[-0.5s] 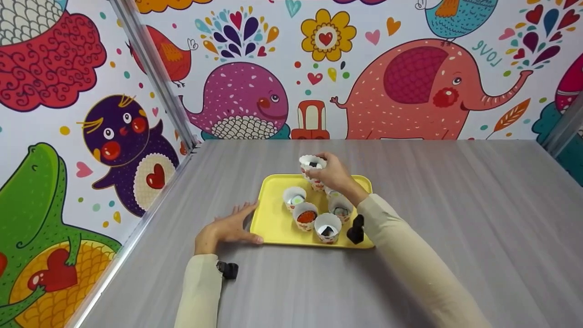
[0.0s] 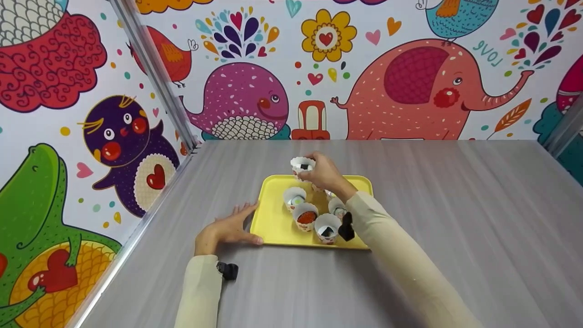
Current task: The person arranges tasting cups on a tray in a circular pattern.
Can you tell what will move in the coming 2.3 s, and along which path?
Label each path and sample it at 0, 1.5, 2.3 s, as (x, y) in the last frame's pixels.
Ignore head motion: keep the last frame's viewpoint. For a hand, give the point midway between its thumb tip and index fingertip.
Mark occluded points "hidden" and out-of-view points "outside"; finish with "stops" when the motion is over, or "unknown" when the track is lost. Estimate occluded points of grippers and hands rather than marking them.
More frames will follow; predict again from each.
white paper cup with a dark piece inside: (302, 169) (296, 173) (299, 183)
right hand: (301, 171) (295, 177) (297, 185)

